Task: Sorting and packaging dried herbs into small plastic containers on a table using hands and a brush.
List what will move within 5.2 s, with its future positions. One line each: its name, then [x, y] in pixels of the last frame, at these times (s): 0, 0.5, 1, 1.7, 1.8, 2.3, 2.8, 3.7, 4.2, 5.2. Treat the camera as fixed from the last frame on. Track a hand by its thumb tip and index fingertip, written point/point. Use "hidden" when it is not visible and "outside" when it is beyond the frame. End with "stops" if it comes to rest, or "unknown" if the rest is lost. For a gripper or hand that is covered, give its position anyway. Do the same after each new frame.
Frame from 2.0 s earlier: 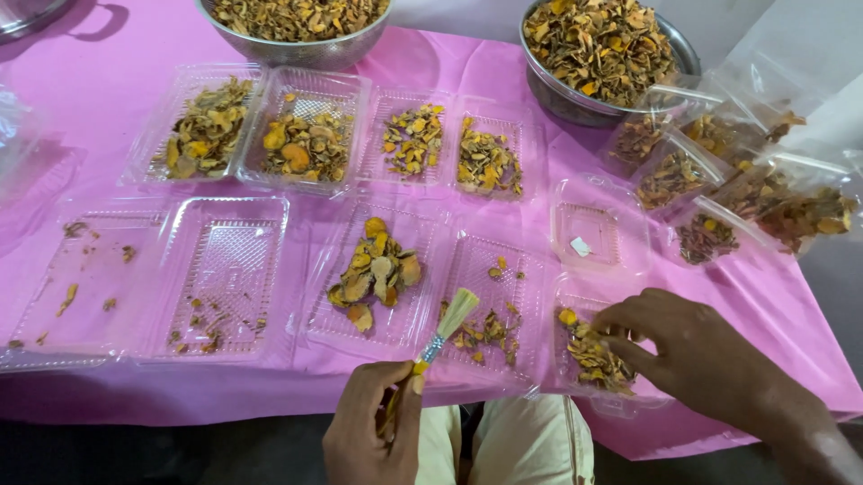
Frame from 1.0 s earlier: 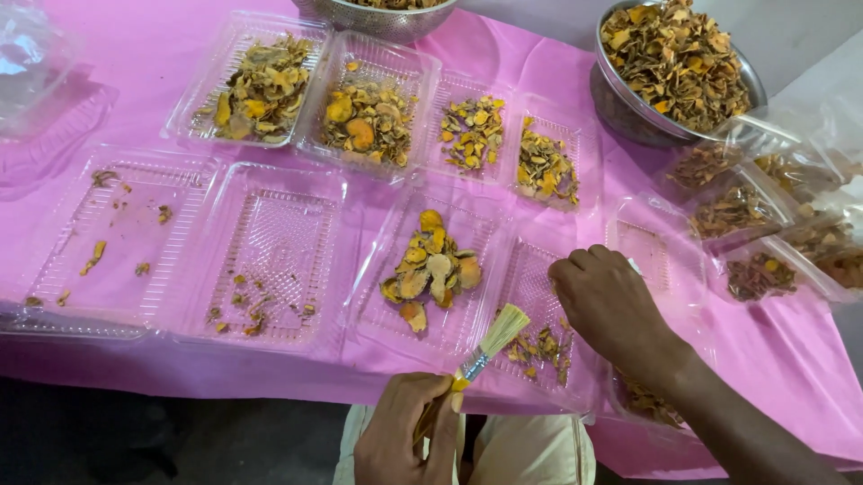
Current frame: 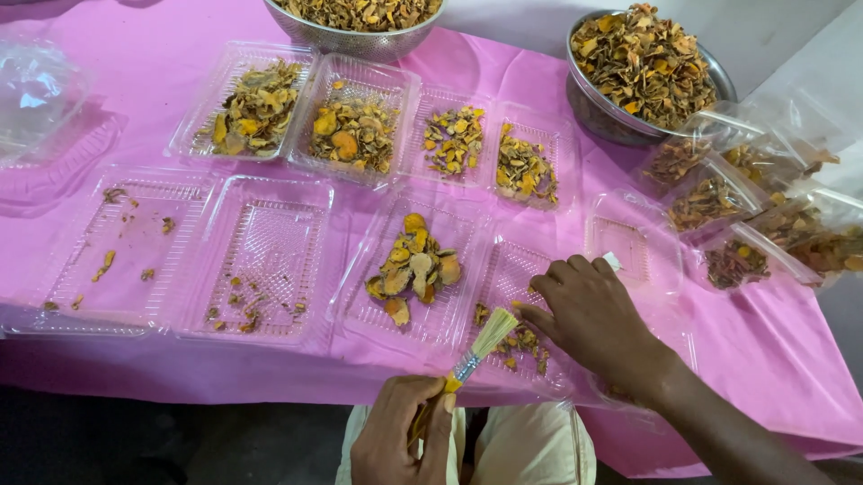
yellow-handled paintbrush: [456, 379] [455, 374] [459, 375] [494, 375] [488, 375] [457, 372] [451, 371] [484, 380] [509, 378] [449, 367]
left hand: [448, 396]/[448, 386] [448, 392]/[447, 381] [452, 389]/[452, 381] [485, 394]/[482, 385] [480, 395]/[477, 386] [451, 387]/[450, 380] [445, 388]/[445, 379] [476, 397]/[475, 387] [501, 399]/[496, 393] [446, 383]/[442, 372]
right hand: [514, 313]/[537, 297] [522, 299]/[529, 299] [521, 316]/[519, 301] [564, 337]/[555, 326] [617, 333]/[611, 311] [637, 363]/[648, 360] [534, 349]/[526, 333] [534, 340]/[544, 352] [561, 328]/[558, 317] [594, 353]/[580, 332]

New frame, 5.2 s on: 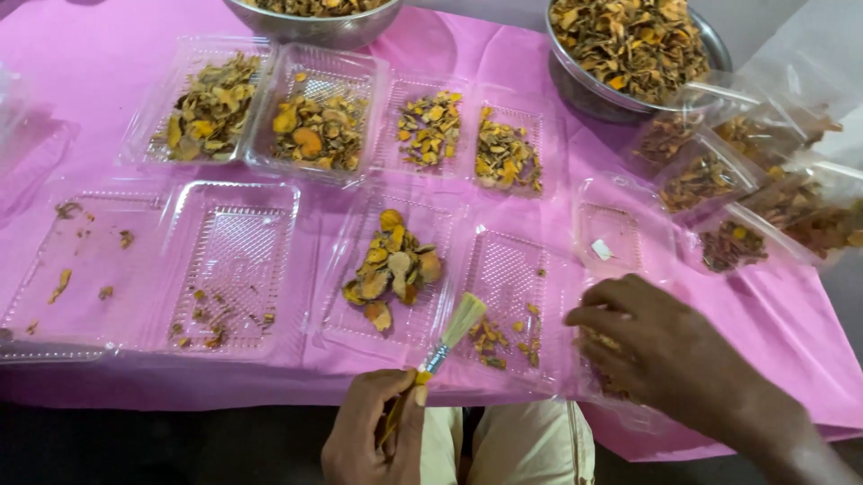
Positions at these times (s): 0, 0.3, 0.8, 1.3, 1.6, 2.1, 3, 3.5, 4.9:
yellow-handled paintbrush: [425, 373] [416, 371] [426, 375] [452, 381] [460, 379] [443, 368] [432, 373] [444, 381] [422, 370]
left hand: [422, 390]/[418, 379] [411, 391]/[407, 375] [421, 395]/[416, 379] [445, 400]/[442, 390] [455, 399]/[451, 392] [435, 389]/[433, 377] [427, 390]/[426, 378] [437, 398]/[437, 389] [414, 389]/[414, 377]
right hand: [583, 348]/[568, 327] [489, 357]/[482, 302] [479, 351]/[488, 347] [509, 332]/[506, 325] [522, 329]/[513, 309] [636, 356]/[630, 344] [509, 358]/[500, 336] [510, 353]/[514, 352] [551, 336]/[548, 310]

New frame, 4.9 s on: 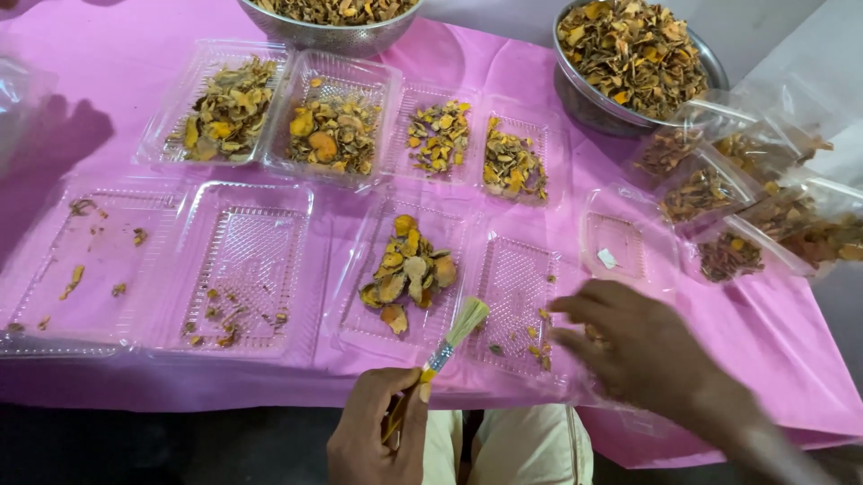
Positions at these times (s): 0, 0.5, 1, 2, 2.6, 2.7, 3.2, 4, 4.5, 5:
yellow-handled paintbrush: [430, 370] [424, 376] [434, 380] [477, 373] [461, 372] [458, 373] [464, 369] [471, 370] [520, 381] [489, 378]
left hand: [423, 389]/[422, 378] [418, 394]/[420, 386] [426, 398]/[426, 390] [468, 395]/[466, 391] [454, 387]/[455, 381] [451, 393]/[450, 381] [454, 383]/[456, 377] [464, 384]/[465, 379] [513, 397]/[513, 394] [481, 395]/[481, 387]
right hand: [554, 339]/[550, 315] [479, 334]/[483, 309] [498, 350]/[494, 339] [571, 342]/[567, 334] [644, 382]/[651, 376] [650, 374]/[659, 364] [546, 372]/[542, 315] [562, 343]/[557, 349] [603, 341]/[591, 320] [644, 342]/[641, 337]

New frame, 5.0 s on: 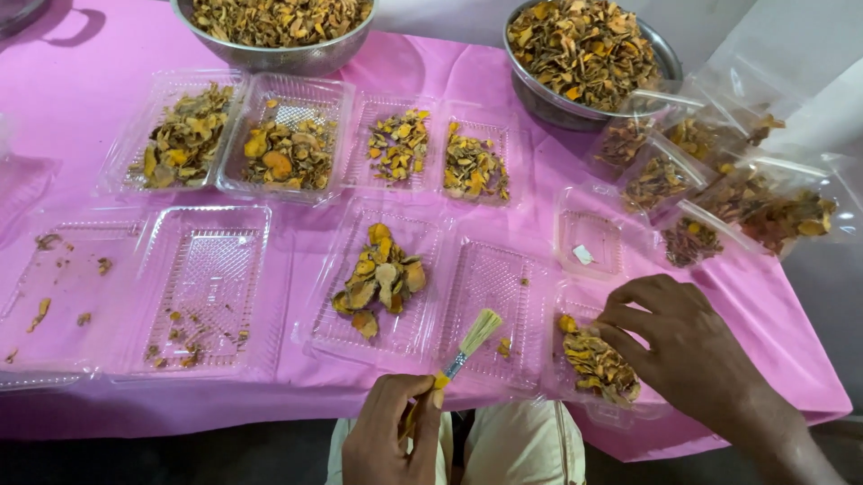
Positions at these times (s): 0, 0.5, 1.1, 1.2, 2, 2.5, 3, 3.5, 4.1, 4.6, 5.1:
yellow-handled paintbrush: [444, 377] [433, 378] [431, 382] [435, 386] [433, 371] [437, 384] [465, 391] [527, 403] [451, 358] [451, 348] [460, 331]
small yellow dried herb piece: [504, 346] [503, 347] [548, 343] [556, 342] [627, 336] hidden hidden hidden hidden hidden hidden
left hand: [435, 395]/[437, 387] [411, 388]/[412, 382] [409, 394]/[413, 389] [417, 400]/[419, 393] [430, 398]/[428, 386] [424, 397]/[420, 389] [441, 404]/[439, 392] [529, 417]/[532, 416] [464, 382]/[460, 368] [465, 371]/[472, 350] [474, 352]/[476, 333]
right hand: [602, 331]/[602, 327] [503, 354]/[508, 348] [492, 343]/[508, 346] [498, 338]/[498, 332] [626, 339]/[625, 334] [531, 287]/[540, 276] [552, 306]/[562, 302] [610, 363]/[610, 354] [649, 352]/[654, 355] [673, 370]/[678, 349] [677, 364]/[677, 349]

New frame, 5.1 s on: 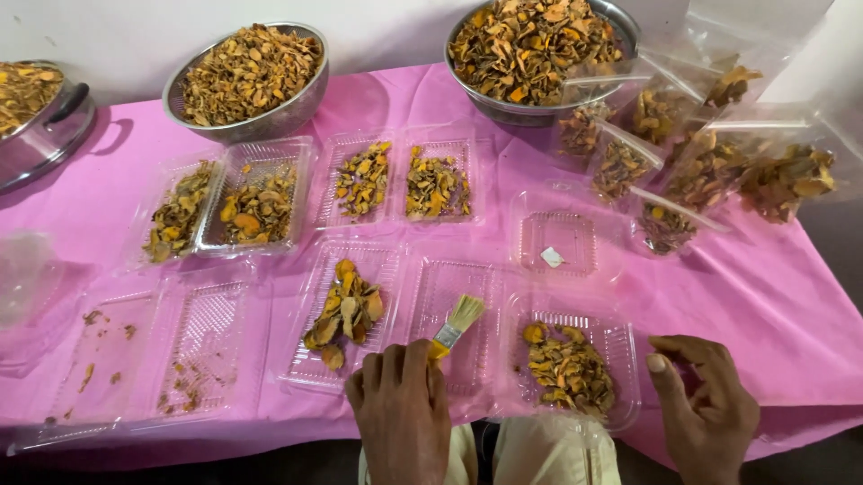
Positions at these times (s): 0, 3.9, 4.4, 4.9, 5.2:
yellow-handled paintbrush: [437, 349] [402, 370] stops
small empty clear zip bag: hidden hidden hidden outside [422, 342]
right hand: [657, 361]/[661, 344] [674, 350]/[670, 346] [673, 356]/[673, 349] [695, 358]/[682, 346] [603, 381]/[617, 326]

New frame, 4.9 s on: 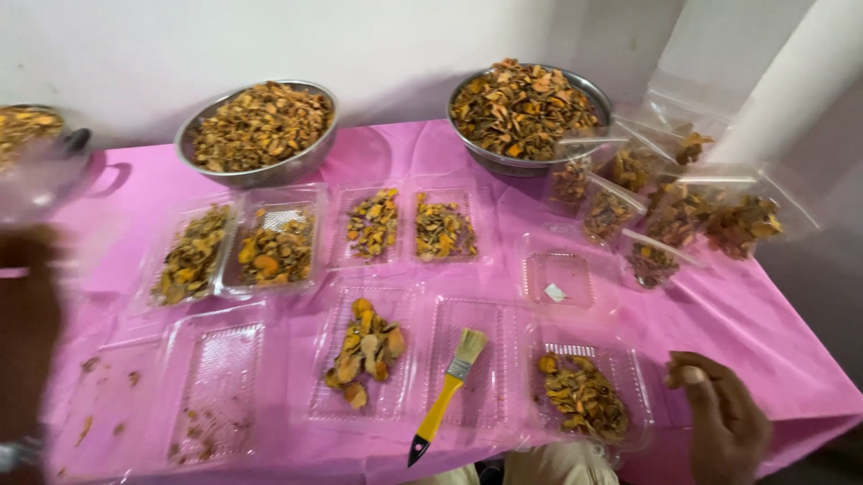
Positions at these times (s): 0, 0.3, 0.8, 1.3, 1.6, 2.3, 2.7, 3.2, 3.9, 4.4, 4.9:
small empty clear zip bag: [38, 195] [466, 363] [508, 363] [504, 391] [504, 396] [520, 424] [537, 471] [555, 420] [554, 411] [527, 415] [522, 415]
open clear clamshell container with large herb slices: [422, 360] [422, 360] [422, 360] [422, 360] [422, 360] [422, 360] [418, 379] [418, 388] stops
left hand: [102, 253]/[113, 244] [423, 376]/[422, 382] [477, 378]/[484, 382] [464, 381]/[456, 396] [470, 386]/[464, 400] [552, 442]/[510, 418] [545, 437]/[515, 436] [524, 410]/[517, 433] [574, 463]/[524, 358] [569, 451]/[499, 339] [551, 443]/[501, 361]
right hand: [692, 376]/[677, 366] [629, 392]/[633, 343] [559, 394]/[546, 395] [563, 421]/[544, 400] [552, 420]/[538, 415] [512, 429]/[554, 444] [511, 474]/[520, 448] [594, 404]/[575, 404] [575, 421]/[549, 397] [535, 451]/[552, 421] [557, 410]/[557, 406]

